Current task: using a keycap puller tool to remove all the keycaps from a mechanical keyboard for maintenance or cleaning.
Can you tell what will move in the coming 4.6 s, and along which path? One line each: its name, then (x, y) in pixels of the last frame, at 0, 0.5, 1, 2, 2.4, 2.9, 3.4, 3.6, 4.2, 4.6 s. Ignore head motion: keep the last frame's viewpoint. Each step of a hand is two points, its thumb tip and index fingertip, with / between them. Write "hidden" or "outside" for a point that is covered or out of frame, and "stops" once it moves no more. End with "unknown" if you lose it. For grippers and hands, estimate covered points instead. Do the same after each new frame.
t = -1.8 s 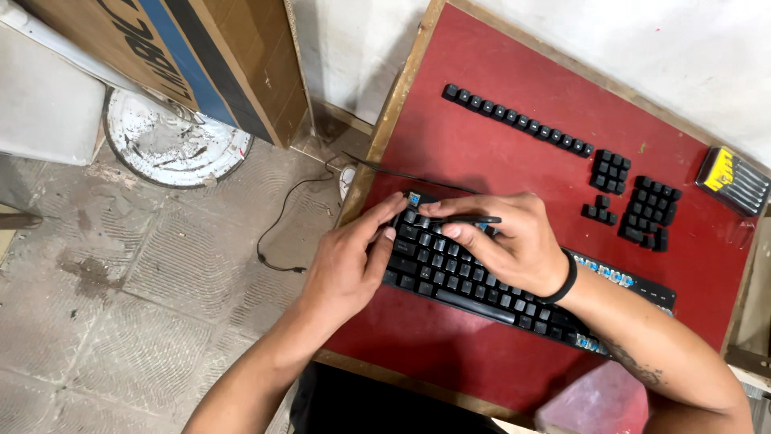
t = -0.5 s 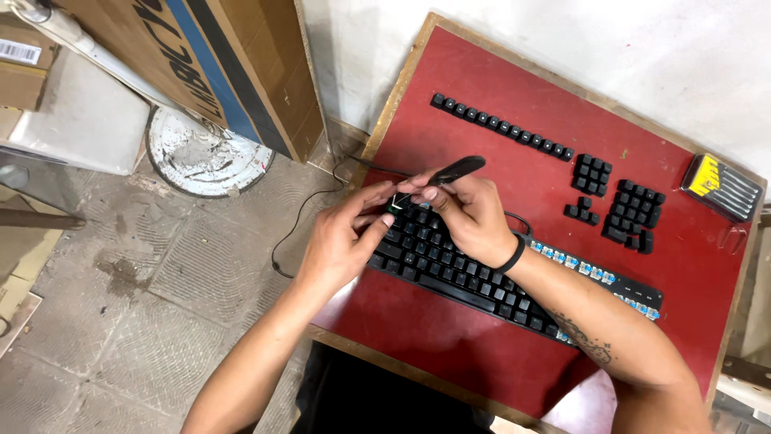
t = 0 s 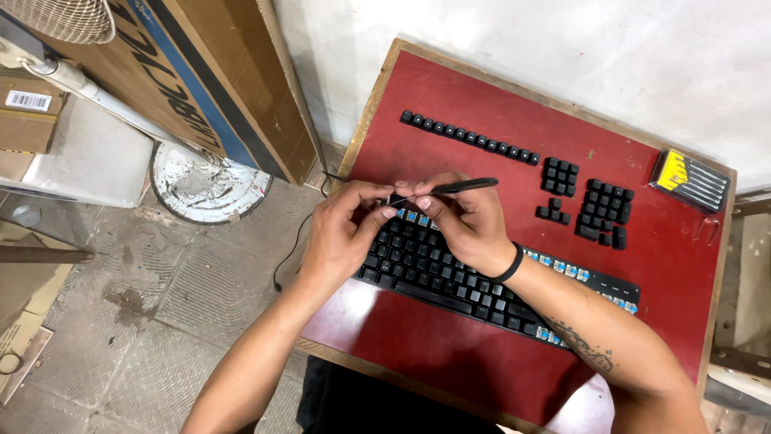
black keycap puller: (455, 187) (527, 199) (473, 196) (470, 217) (471, 217) (498, 181) (486, 177) (471, 195) (535, 200) (538, 201)
black keycap: (396, 199) (411, 201) (440, 209) hidden hidden hidden hidden hidden (496, 215) (499, 219)
blue keyboard switch: hidden (403, 204) (431, 216) hidden hidden hidden hidden hidden (359, 214) (367, 213)
left hand: (393, 205)/(391, 188) (410, 211)/(402, 188) (443, 217)/(441, 200) (443, 238)/(448, 230) (445, 239)/(452, 229) (458, 204)/(463, 192) (445, 188)/(452, 180) (428, 199)/(438, 188) (359, 217)/(360, 208) (363, 216)/(363, 209)
right hand: (416, 197)/(410, 189) (488, 200)/(483, 204) (431, 216)/(434, 191) (442, 247)/(446, 228) (450, 251)/(450, 229) (452, 207)/(457, 191) (452, 203)/(451, 202) (441, 215)/(439, 198) (489, 218)/(491, 201) (494, 225)/(496, 207)

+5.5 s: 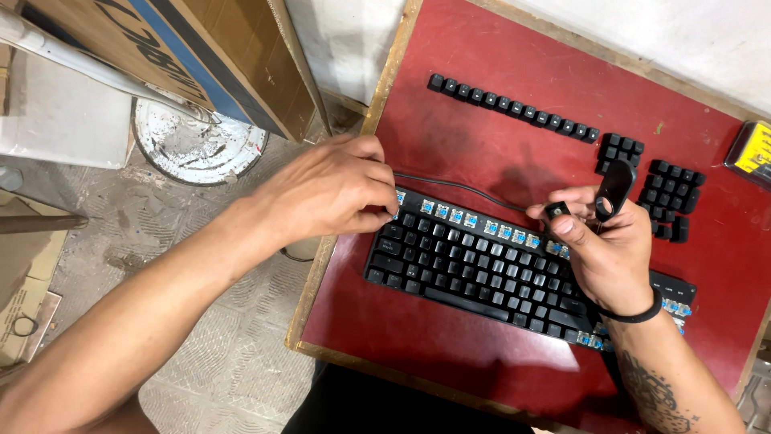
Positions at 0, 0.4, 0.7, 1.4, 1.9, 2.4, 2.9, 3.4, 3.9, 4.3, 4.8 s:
black keycap puller: (612, 194) (607, 193) (604, 196) (540, 235) (666, 215) (713, 230) (683, 225) (680, 227) (619, 216) (573, 206) (442, 205)
black keycap: (557, 210) (553, 211) (552, 212) (517, 230) (485, 248) (416, 123) (427, 110) (427, 99) stops
left hand: (386, 216)/(384, 212) (385, 220)/(387, 213) (394, 217)/(384, 208) (507, 268)/(530, 263) (489, 260)/(488, 241) (417, 134)/(415, 120) (422, 121)/(409, 107) (422, 111)/(409, 99) (422, 113)/(411, 102) (388, 215)/(394, 206) (385, 234)/(394, 217)
right hand: (555, 222)/(556, 198) (551, 223)/(553, 200) (550, 225)/(551, 201) (491, 284)/(518, 275) (696, 248)/(598, 241) (753, 271)/(629, 249) (717, 258)/(611, 248) (711, 261)/(610, 251) (593, 234)/(566, 229) (552, 227)/(537, 246) (421, 217)/(413, 205)

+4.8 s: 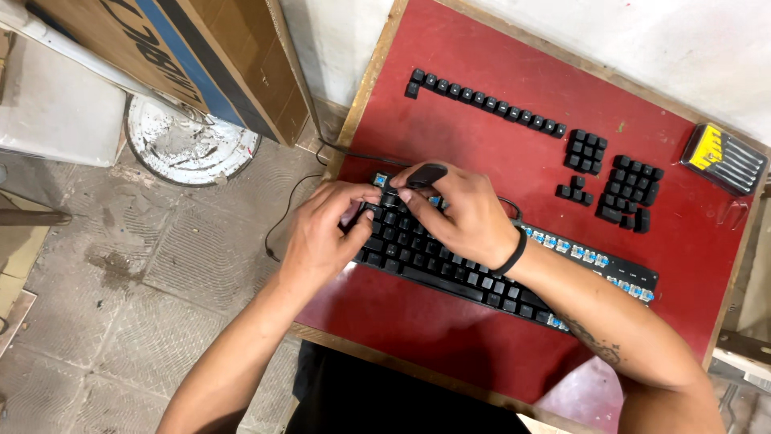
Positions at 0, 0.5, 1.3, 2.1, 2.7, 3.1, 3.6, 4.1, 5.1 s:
black keycap puller: (422, 178) (398, 208) (405, 206) (441, 149) (455, 154) (472, 153) (667, 152) (686, 151) (677, 159)
black keycap: (389, 200) hidden hidden (409, 211) (428, 215) (436, 204) (409, 121) (404, 125) (422, 104)
left hand: (369, 210)/(378, 193) (370, 210)/(376, 192) (369, 212)/(375, 193) (407, 215)/(411, 207) (436, 222)/(428, 209) (440, 208)/(439, 195) (404, 127)/(392, 127) (398, 125)/(402, 121) (420, 96)/(417, 103)
right hand: (403, 189)/(395, 179) (393, 203)/(384, 205) (395, 202)/(383, 201) (425, 176)/(414, 162) (447, 177)/(438, 168) (458, 173)/(452, 164) (626, 172)/(622, 162) (641, 167)/(637, 159) (632, 174)/(627, 170)

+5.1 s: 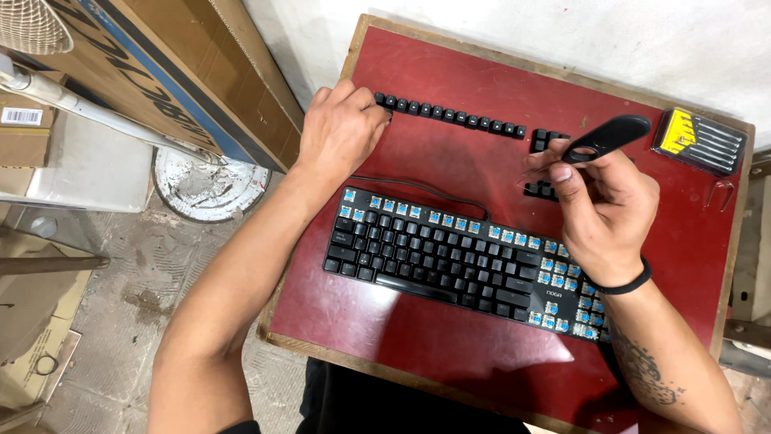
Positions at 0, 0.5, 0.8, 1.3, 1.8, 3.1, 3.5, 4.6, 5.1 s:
black keycap puller: (596, 145) (567, 166) (483, 182) (377, 203) (377, 214) (414, 170) (434, 167) (606, 137) (606, 135)
black keycap: (371, 218) (371, 218) (371, 218) (371, 218) hidden (396, 205) (395, 221) hidden (398, 145)
left hand: (381, 117)/(378, 124) (384, 121)/(376, 119) (366, 189)/(368, 182) (347, 225)/(352, 204) (350, 223)/(350, 201) (391, 216)/(381, 210) (402, 213)/(400, 207) (382, 135)/(379, 153) (378, 140)/(389, 145)
right hand: (559, 163)/(556, 161) (532, 176)/(529, 168) (462, 202)/(454, 187) (374, 214)/(369, 206) (370, 211)/(363, 207) (404, 190)/(399, 178) (421, 186)/(415, 174) (569, 153)/(573, 150) (567, 153)/(571, 147)

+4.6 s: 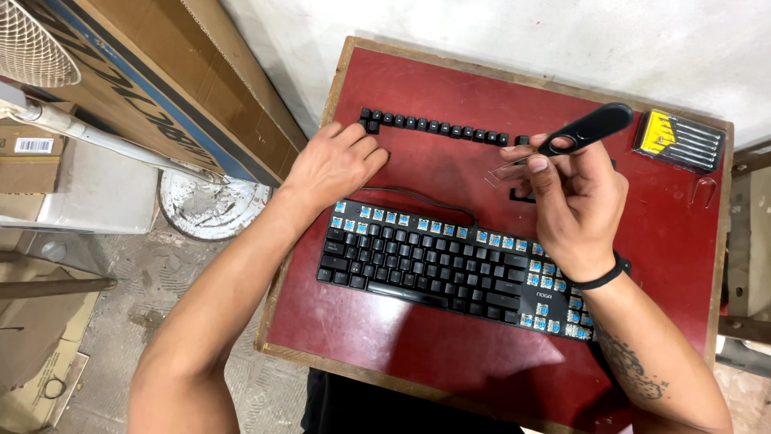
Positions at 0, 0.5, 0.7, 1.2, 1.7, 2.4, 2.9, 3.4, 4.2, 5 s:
black keycap puller: (572, 137) (572, 135) (567, 139) (565, 138) (495, 170) (388, 210) (378, 228) (391, 232) (401, 183) (429, 176)
black keycap: hidden (385, 155) (389, 143) (385, 128) stops
black keycap: (375, 229) (375, 229) (375, 229) (375, 229) (375, 229) (375, 229) hidden hidden (393, 226) (394, 183)
left hand: (368, 146)/(366, 164) (366, 151)/(377, 155) (375, 140)/(374, 151) (369, 126)/(367, 143) (374, 164)/(371, 160) (347, 217)/(351, 212) (350, 219)/(353, 214) (351, 218)/(354, 213) (385, 231)/(385, 222) (405, 228)/(407, 219)
right hand: (539, 154)/(543, 151) (537, 154)/(542, 148) (533, 158)/(539, 152) (532, 156)/(540, 153) (474, 189)/(469, 184) (377, 219)/(373, 213) (372, 226)/(365, 226) (378, 224)/(370, 222) (393, 203)/(389, 193) (415, 196)/(414, 185)

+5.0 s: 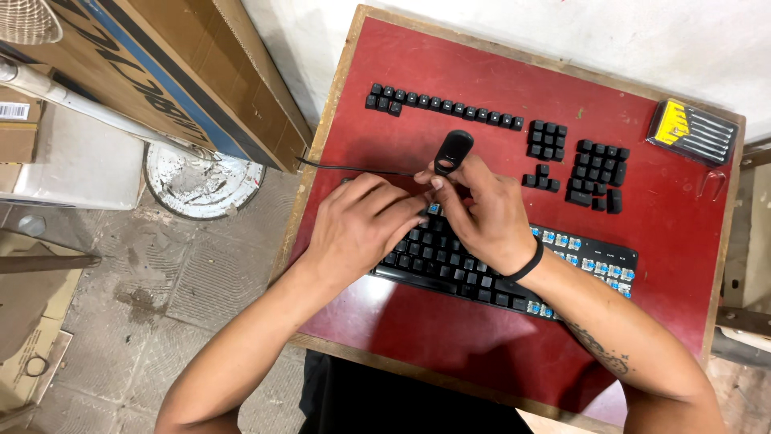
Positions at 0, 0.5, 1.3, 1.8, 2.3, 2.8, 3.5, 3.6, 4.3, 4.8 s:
black keycap puller: (451, 157) (577, 120) (587, 118) (586, 121) (484, 163) (421, 197) (427, 200) (432, 189) (436, 186) (457, 169)
black keycap: (406, 164) (406, 141) (411, 126) (412, 112) stops
left hand: (423, 210)/(424, 201) (406, 152)/(406, 136) (407, 128)/(394, 136) (405, 113)/(395, 122) (384, 197)/(384, 189) (382, 206)/(385, 199) (382, 211)/(383, 202) (389, 220)/(388, 208) (404, 227)/(402, 213) (405, 219)/(404, 212)
right hand: (434, 177)/(434, 165) (540, 140)/(536, 132) (550, 137)/(547, 129) (548, 139)/(544, 130) (467, 178)/(463, 164) (410, 204)/(401, 195) (413, 201)/(403, 196) (417, 196)/(407, 192) (424, 199)/(415, 192) (437, 184)/(432, 173)

